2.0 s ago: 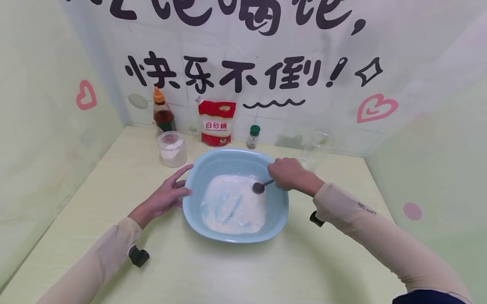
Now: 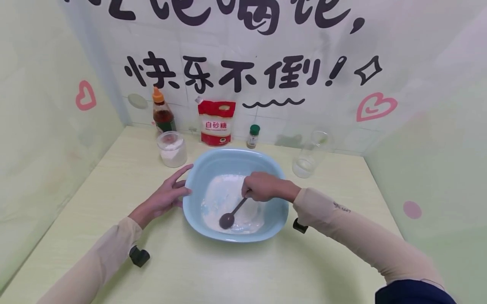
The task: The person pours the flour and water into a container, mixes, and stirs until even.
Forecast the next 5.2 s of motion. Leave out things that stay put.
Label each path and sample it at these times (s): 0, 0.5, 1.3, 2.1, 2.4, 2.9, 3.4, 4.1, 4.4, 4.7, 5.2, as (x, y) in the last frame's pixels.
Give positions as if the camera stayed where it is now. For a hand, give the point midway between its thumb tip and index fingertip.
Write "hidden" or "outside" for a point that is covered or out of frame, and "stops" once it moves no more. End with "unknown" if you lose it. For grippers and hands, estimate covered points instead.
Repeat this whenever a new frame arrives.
dark brown long-handled spoon: (234, 213) (223, 190) (260, 214) (227, 178) (253, 180) (242, 219) (222, 195) (258, 209) (232, 213) (228, 190) (265, 186)
right hand: (246, 199) (240, 183) (273, 201) (242, 177) (270, 179) (259, 209) (239, 190) (274, 202) (249, 204) (246, 186) (283, 185)

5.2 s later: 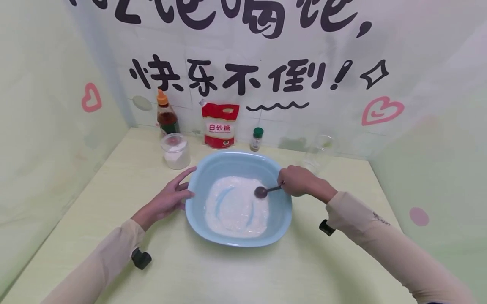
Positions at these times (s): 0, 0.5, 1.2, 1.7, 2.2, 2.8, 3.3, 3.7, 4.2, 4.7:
dark brown long-handled spoon: (268, 190) (239, 221) (262, 186) (246, 221) (222, 195) (268, 209) (223, 212) (238, 183) (265, 217) (230, 215)
right hand: (286, 189) (254, 211) (279, 185) (262, 210) (237, 194) (282, 201) (241, 205) (255, 187) (281, 208) (248, 205)

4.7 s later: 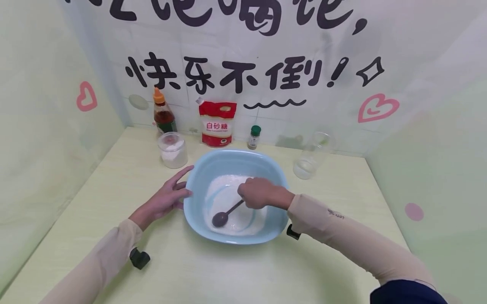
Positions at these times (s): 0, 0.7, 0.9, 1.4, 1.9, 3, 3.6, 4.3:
dark brown long-handled spoon: (228, 213) (256, 185) (248, 201) (224, 203) (264, 181) (249, 184) (249, 197) (251, 178)
right hand: (246, 203) (272, 188) (265, 200) (241, 200) (279, 184) (266, 185) (265, 195) (267, 181)

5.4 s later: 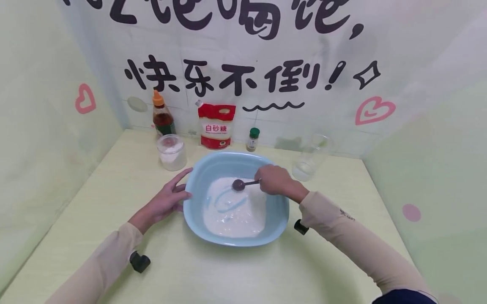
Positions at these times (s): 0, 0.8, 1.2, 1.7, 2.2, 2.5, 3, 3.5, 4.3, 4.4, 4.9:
dark brown long-handled spoon: (245, 184) (242, 216) (232, 191) (266, 186) (248, 219) (227, 206) (259, 186) (251, 222) (249, 183) (257, 186) (246, 219)
right hand: (261, 185) (258, 208) (248, 190) (282, 186) (264, 210) (244, 200) (276, 186) (266, 209) (266, 184) (275, 187) (261, 212)

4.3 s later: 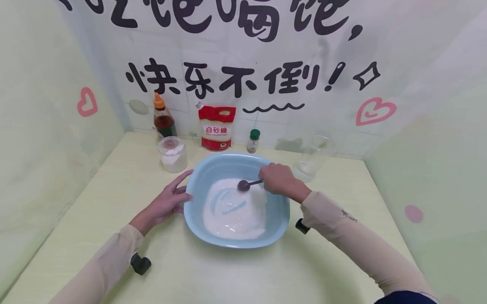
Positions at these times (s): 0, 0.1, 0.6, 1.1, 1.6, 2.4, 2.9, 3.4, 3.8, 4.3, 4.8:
dark brown long-handled spoon: (250, 184) (257, 188) (246, 220) (222, 196) (265, 189) (224, 197) (268, 188) (247, 222) (217, 206) (249, 181) (245, 223)
right hand: (267, 186) (275, 188) (262, 213) (238, 194) (278, 190) (238, 194) (280, 186) (259, 211) (232, 199) (265, 180) (259, 212)

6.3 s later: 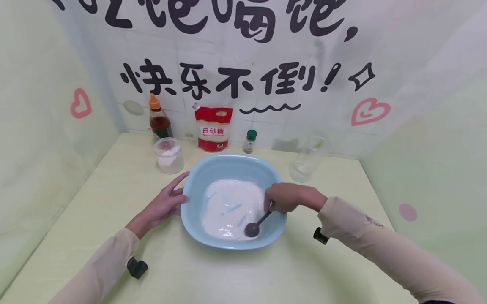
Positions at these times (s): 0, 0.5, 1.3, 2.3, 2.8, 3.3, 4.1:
dark brown long-handled spoon: (259, 223) (220, 193) (259, 222) (256, 185) (244, 222) (218, 187) (241, 225)
right hand: (271, 212) (235, 192) (272, 210) (265, 181) (253, 209) (233, 188) (257, 214)

